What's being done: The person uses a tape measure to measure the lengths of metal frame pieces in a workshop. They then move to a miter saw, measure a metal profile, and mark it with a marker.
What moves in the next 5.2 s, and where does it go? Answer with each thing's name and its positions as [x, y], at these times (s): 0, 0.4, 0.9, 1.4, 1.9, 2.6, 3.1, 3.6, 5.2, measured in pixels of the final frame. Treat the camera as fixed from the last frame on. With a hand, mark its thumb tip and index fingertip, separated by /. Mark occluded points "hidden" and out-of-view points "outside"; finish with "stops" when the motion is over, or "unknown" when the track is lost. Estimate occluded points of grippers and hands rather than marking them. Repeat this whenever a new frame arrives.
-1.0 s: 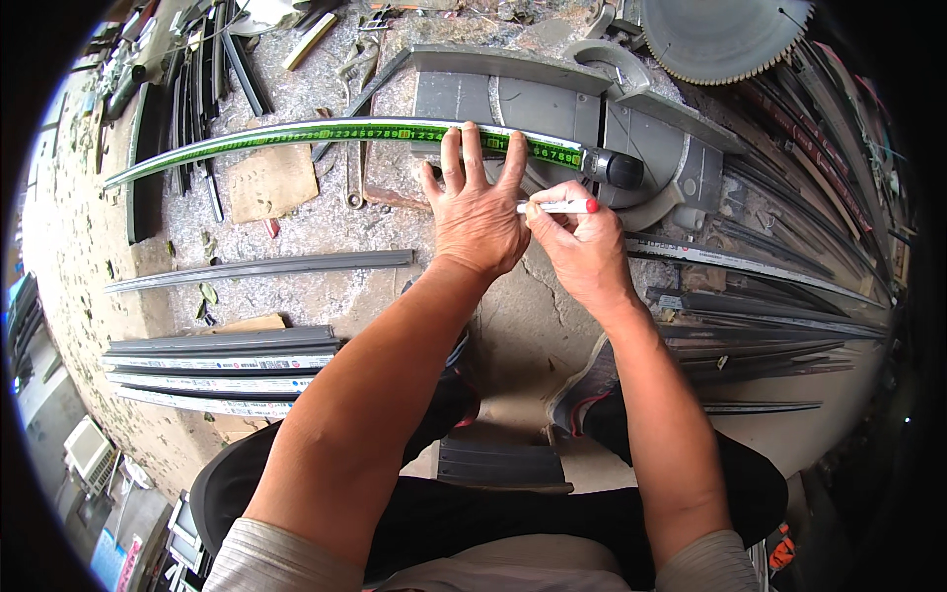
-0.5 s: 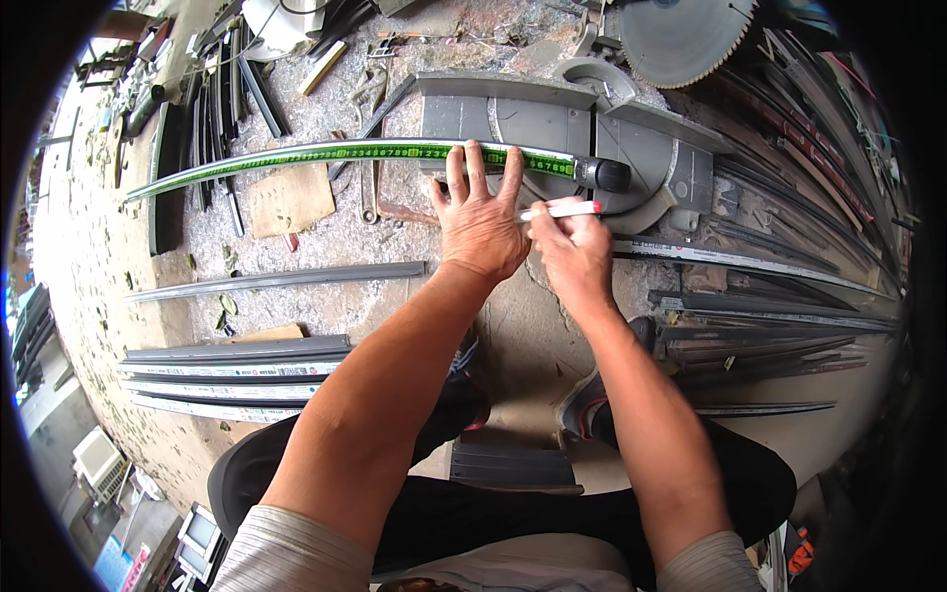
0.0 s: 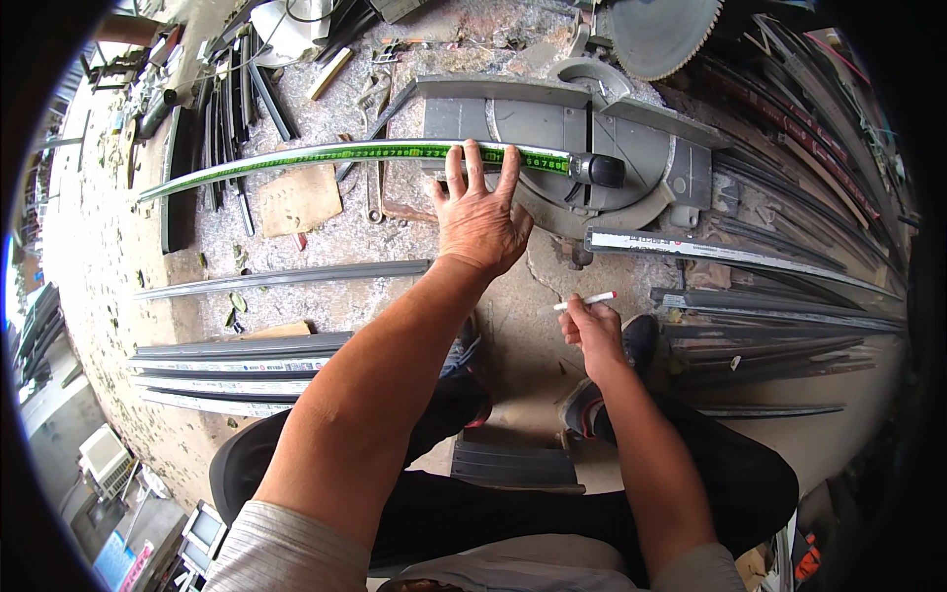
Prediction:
white marker with red cap: [584, 302] [571, 287] stops
black tape measure with green tape: [598, 169] [598, 169] [584, 166] [585, 169] [584, 165] [579, 160] [578, 161] [549, 271] [538, 292]
long metal profile with white label film: [360, 144] [360, 144] [360, 144] [355, 139] [366, 142] [367, 142] [366, 143] [360, 147] [407, 104]
left hand: [518, 211]/[511, 148] [503, 213]/[504, 148] [494, 205]/[506, 146] [446, 158]/[441, 137] [409, 150]/[400, 141] [409, 149]/[403, 144] [411, 147]/[402, 145] [393, 151]/[372, 140] [467, 124]/[398, 135]
right hand: [569, 296]/[567, 312] [587, 213]/[617, 176] [564, 173]/[579, 158] [570, 178]/[584, 161] [569, 170]/[590, 160] [565, 168]/[590, 162] [564, 168]/[589, 161] [532, 273]/[556, 254] [864, 144]/[853, 126]

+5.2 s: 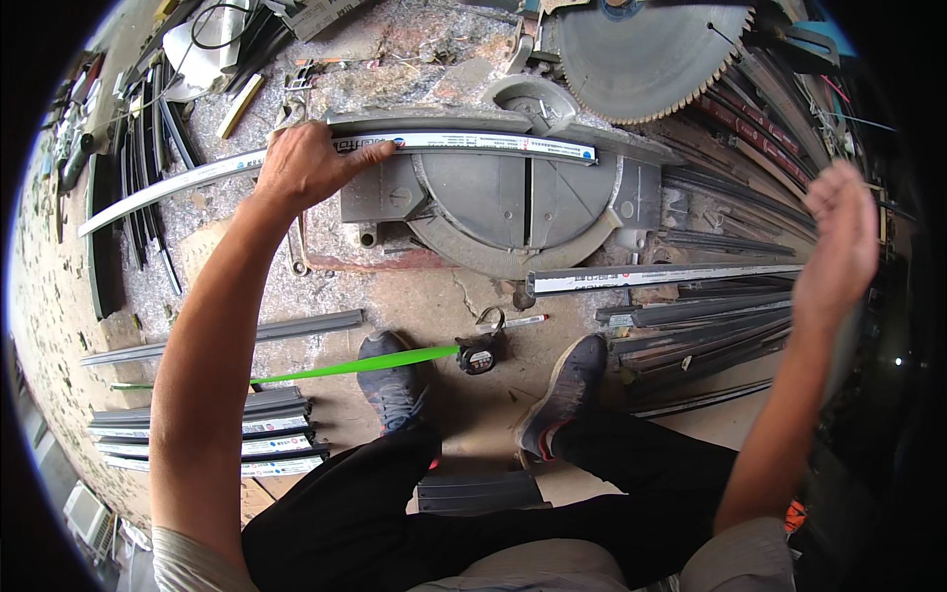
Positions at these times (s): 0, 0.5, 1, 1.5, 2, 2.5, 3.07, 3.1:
miter saw head with teal handle: [648, 33] [648, 33] [696, 66] [666, 162] [658, 169] stops

